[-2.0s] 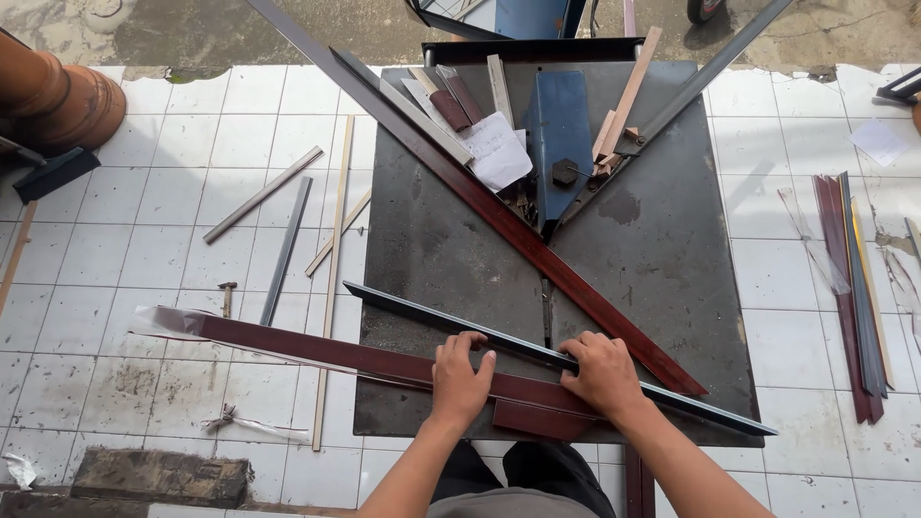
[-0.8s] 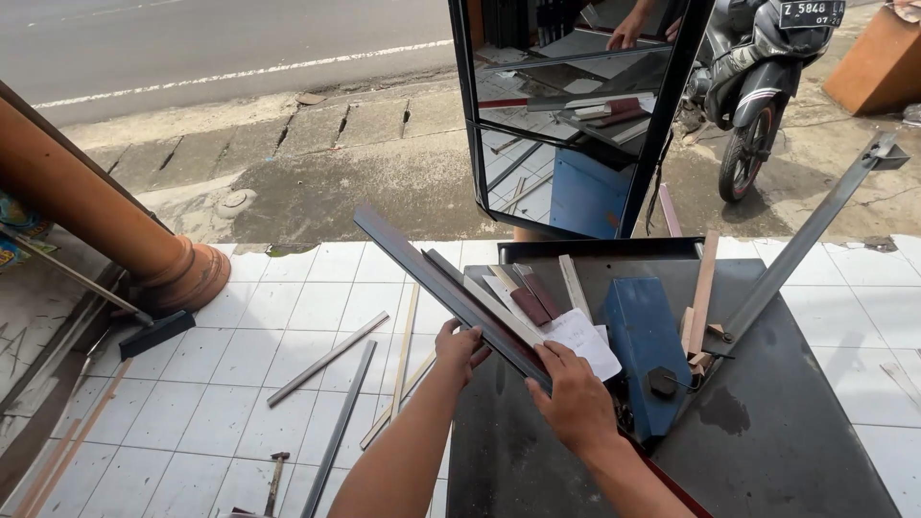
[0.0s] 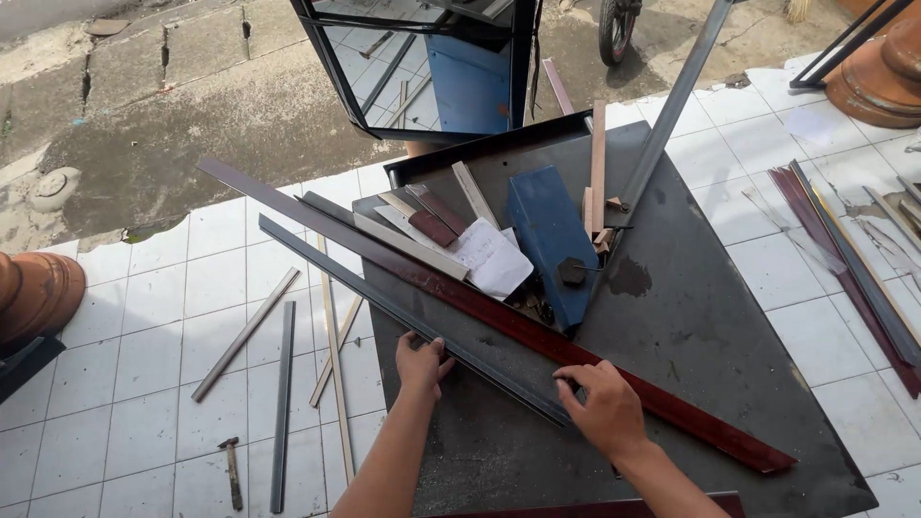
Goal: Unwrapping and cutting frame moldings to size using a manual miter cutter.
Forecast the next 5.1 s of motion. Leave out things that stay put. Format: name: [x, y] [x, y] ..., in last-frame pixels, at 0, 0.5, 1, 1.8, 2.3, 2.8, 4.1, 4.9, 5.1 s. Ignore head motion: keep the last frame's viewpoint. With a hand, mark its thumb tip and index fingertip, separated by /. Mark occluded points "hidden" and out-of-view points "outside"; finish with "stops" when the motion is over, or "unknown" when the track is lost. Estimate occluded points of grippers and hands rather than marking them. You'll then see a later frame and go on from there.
black molding with gold edge: [410, 322] [464, 384] [459, 370] stops
long glossy red molding with pale back: [482, 307] [500, 316] [505, 318] [487, 308] [484, 278] [490, 308] [386, 380] [596, 447] [606, 467]
left hand: [438, 340]/[420, 332] [507, 407]/[489, 412] [527, 354]/[494, 321] [533, 374]/[514, 322] [516, 331]/[498, 286] [529, 369]/[512, 322] [458, 454]/[428, 462] outside outside
right hand: [561, 385]/[557, 376] [625, 399]/[630, 373] [643, 376]/[645, 355] [665, 361]/[653, 339] [649, 320]/[634, 302] [655, 376]/[653, 345] outside [551, 512]/[544, 487] outside/[560, 489]

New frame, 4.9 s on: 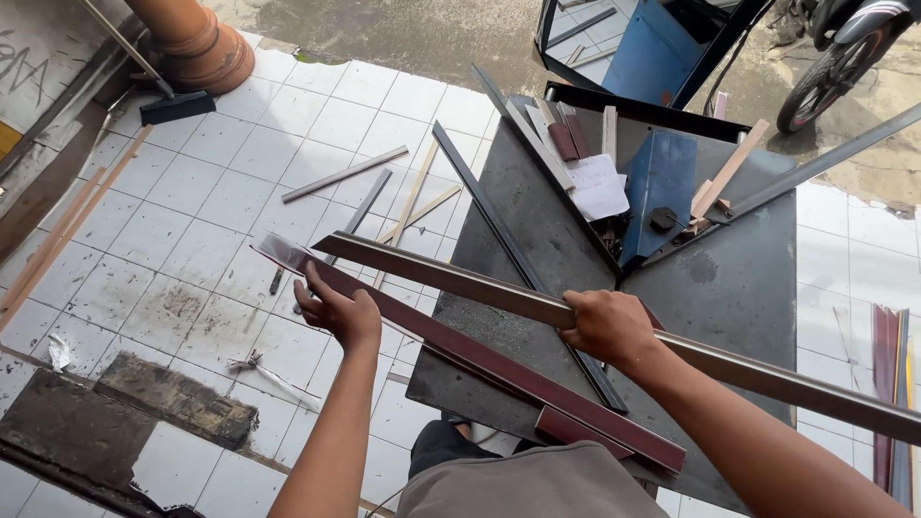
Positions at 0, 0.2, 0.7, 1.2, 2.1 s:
black molding with gold edge: [521, 263] [521, 263] [524, 267] [515, 234] [622, 293]
long glossy red molding with pale back: [612, 331] [605, 355] [572, 346] [574, 346] [584, 331]
left hand: [353, 301]/[312, 267] [368, 263]/[394, 264] [373, 272]/[400, 273] [371, 268]/[400, 269] [437, 246]/[428, 253]
right hand: [564, 331]/[568, 315] [557, 355]/[569, 338] [551, 321]/[559, 287] [535, 243]/[542, 253] [524, 248]/[519, 247]

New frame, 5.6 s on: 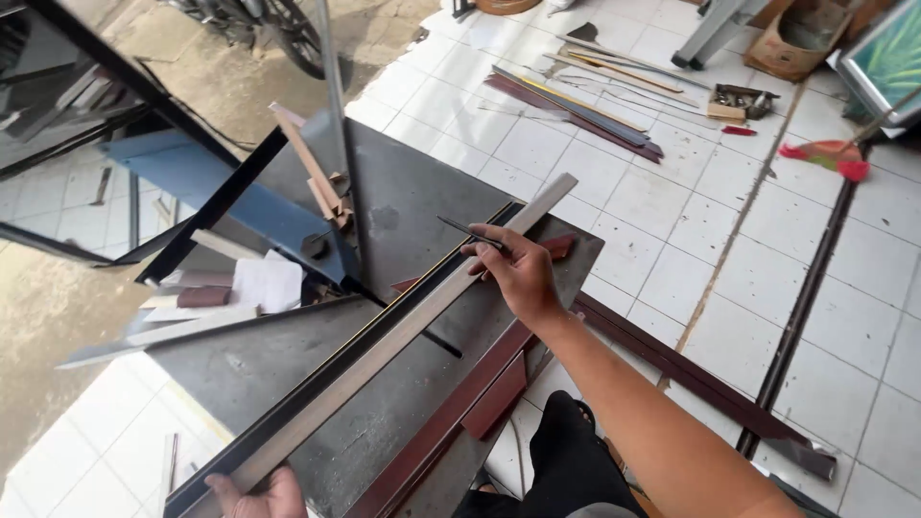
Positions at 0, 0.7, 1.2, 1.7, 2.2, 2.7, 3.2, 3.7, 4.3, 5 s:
black molding with gold edge: [360, 348] [399, 361] [379, 387] [354, 411] [355, 418] [348, 426] [328, 446] [238, 458] [343, 433] [360, 409]
long glossy red molding with pale back: [396, 338] [425, 369] [399, 397] [373, 421] [371, 427] [366, 433] [350, 444] [286, 428] [377, 409] [381, 405]
black pen: [472, 233] [414, 320] hidden hidden hidden hidden hidden hidden hidden hidden
left hand: [198, 489]/[217, 457] outside outside outside outside outside outside outside outside outside
right hand: [483, 249]/[472, 235] [416, 331]/[407, 335] [402, 354]/[387, 358] [380, 386]/[376, 379] [384, 394]/[378, 383] [378, 404]/[372, 390] [357, 405]/[351, 394] [308, 386]/[288, 372] [390, 360]/[388, 356] [419, 320]/[414, 318]

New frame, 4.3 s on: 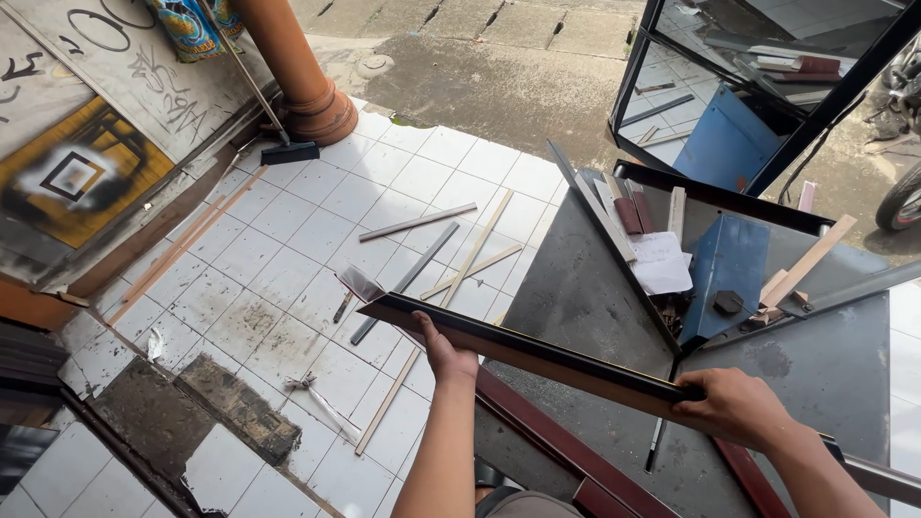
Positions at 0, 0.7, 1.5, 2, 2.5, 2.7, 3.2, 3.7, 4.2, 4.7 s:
black molding with gold edge: [604, 371] [613, 378] [608, 372] [505, 336] [461, 336] [459, 334] [462, 328] [485, 324] [494, 327] [493, 325]
long glossy red molding with pale back: [633, 399] [622, 397] [612, 392] [527, 361] [470, 355] [467, 352] [463, 343] [491, 344] [500, 347] [499, 347]
left hand: [415, 313]/[429, 311] [440, 315]/[458, 305] [448, 310]/[450, 305] [452, 311]/[452, 308] [441, 315]/[440, 302] [443, 316]/[439, 301] [438, 318]/[437, 304] stops
right hand: [679, 404]/[675, 398] [709, 421]/[703, 413] [709, 419]/[711, 406] [462, 310]/[448, 280] [406, 303]/[409, 294] [410, 306]/[402, 297] [444, 311]/[437, 286] [537, 344]/[536, 343] [544, 345]/[545, 346] [544, 348]/[544, 344]

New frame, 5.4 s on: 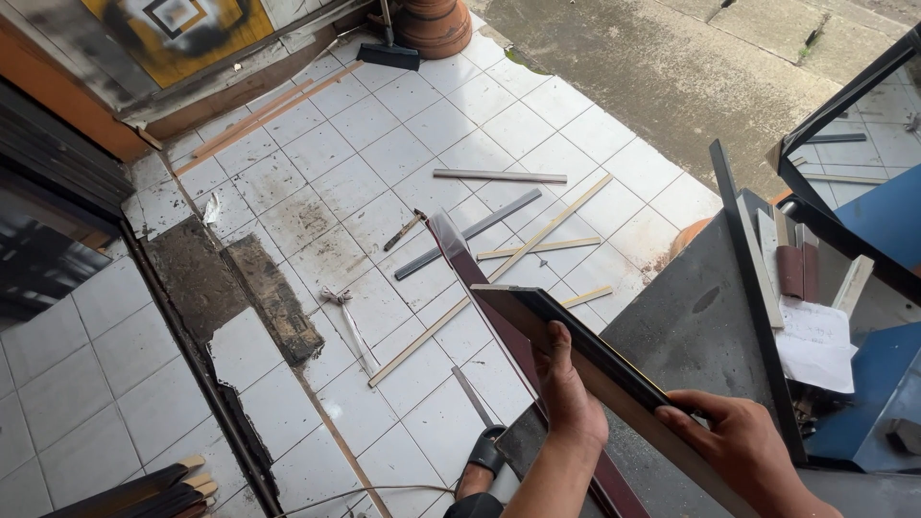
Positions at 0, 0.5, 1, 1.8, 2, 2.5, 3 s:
black molding with gold edge: [656, 394] [660, 396] [727, 460] [741, 505] [748, 511] outside outside
long glossy red molding with pale back: [655, 424] [658, 426] [721, 484] outside outside outside outside
left hand: [562, 329]/[554, 320] [563, 329]/[553, 319] [540, 313]/[526, 310] [594, 314]/[544, 331] [609, 332]/[559, 325] [724, 446]/[697, 406] outside
right hand: [666, 412]/[662, 406] [666, 411]/[662, 403] [725, 505]/[742, 487] outside outside outside outside

